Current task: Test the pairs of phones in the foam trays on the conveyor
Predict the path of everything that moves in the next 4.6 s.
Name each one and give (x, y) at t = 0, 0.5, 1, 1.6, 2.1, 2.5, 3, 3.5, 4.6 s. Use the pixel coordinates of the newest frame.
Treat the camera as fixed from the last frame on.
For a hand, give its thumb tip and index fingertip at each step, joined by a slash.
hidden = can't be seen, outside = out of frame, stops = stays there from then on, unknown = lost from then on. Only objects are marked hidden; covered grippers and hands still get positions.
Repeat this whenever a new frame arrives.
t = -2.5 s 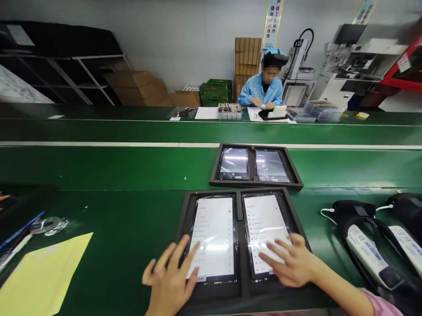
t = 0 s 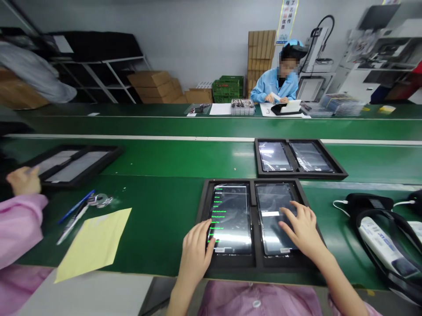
left hand: (211, 236)/(211, 221) (221, 230)/(220, 213) (235, 195)/(241, 190) (238, 192)/(239, 193) (236, 188)/(237, 191) (239, 183)/(239, 187) (243, 188)/(246, 185) (236, 185)/(238, 187) (236, 189)/(241, 188)
right hand: (278, 221)/(277, 211) (300, 215)/(302, 200) (284, 187)/(284, 179) (278, 191)/(274, 187) (288, 183)/(280, 188) (289, 181)/(284, 188) (284, 185)/(287, 192) (276, 187)/(288, 189) (289, 205)/(289, 188)

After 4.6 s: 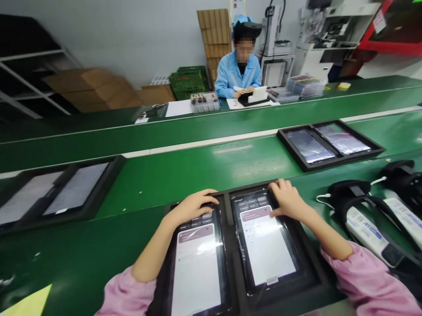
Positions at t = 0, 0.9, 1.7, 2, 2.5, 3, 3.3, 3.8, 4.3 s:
left hand: (210, 209)/(216, 205) (220, 219)/(218, 204) (210, 254)/(220, 201) (180, 251)/(197, 210) (175, 233)/(184, 215) (225, 228)/(222, 212) (225, 226)/(222, 212) (223, 220)/(221, 211) (237, 259)/(251, 251)
right hand: (274, 210)/(271, 190) (289, 210)/(278, 202) (277, 223)/(269, 230) (283, 221)/(278, 229) (254, 230)/(249, 232) (285, 200)/(276, 197) (285, 200)/(275, 197) (283, 200)/(275, 192) (295, 188)/(294, 180)

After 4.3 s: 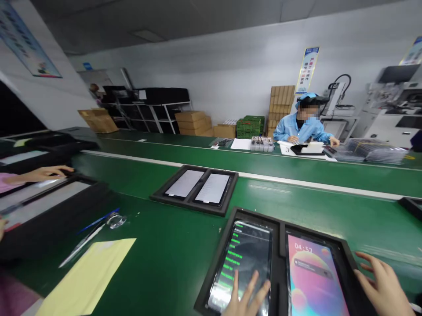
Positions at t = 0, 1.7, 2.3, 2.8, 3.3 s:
black foam tray with two phones: (196, 188) (256, 273) (277, 291) (277, 291) (265, 281)
left hand: outside outside (200, 280)/(203, 266) (217, 258)/(216, 237) (204, 232)/(204, 216)
right hand: (356, 266)/(353, 255) (292, 269)/(290, 244) outside/(265, 301) (338, 282)/(318, 278) (326, 271)/(322, 254)

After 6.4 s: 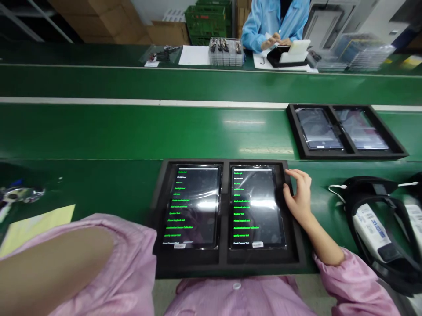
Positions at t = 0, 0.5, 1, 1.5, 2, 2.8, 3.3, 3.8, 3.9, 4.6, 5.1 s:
right hand: (287, 183)/(285, 173) (312, 187)/(319, 177) (254, 235)/(247, 216) (269, 215)/(260, 202) (253, 219)/(249, 205) (261, 176)/(260, 168) (265, 177)/(259, 177) (274, 168)/(267, 172) (274, 166)/(269, 171) (255, 170)/(267, 167) (257, 186)/(262, 167)

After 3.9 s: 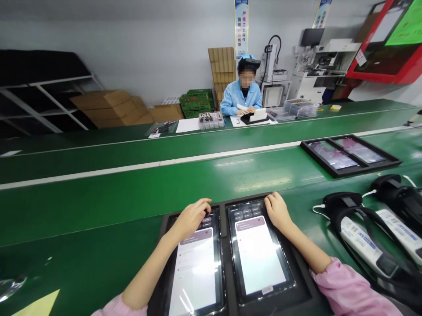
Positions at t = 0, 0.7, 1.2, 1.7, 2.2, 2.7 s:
left hand: (206, 211)/(210, 215) (199, 218)/(207, 214) (207, 225)/(213, 214) (211, 222)/(211, 214) (216, 230)/(213, 214) (215, 226)/(214, 211)
right hand: (264, 199)/(262, 205) (249, 207)/(259, 202) (255, 223)/(254, 203) (279, 219)/(272, 217) (280, 218)/(273, 218) (279, 218)/(271, 214)

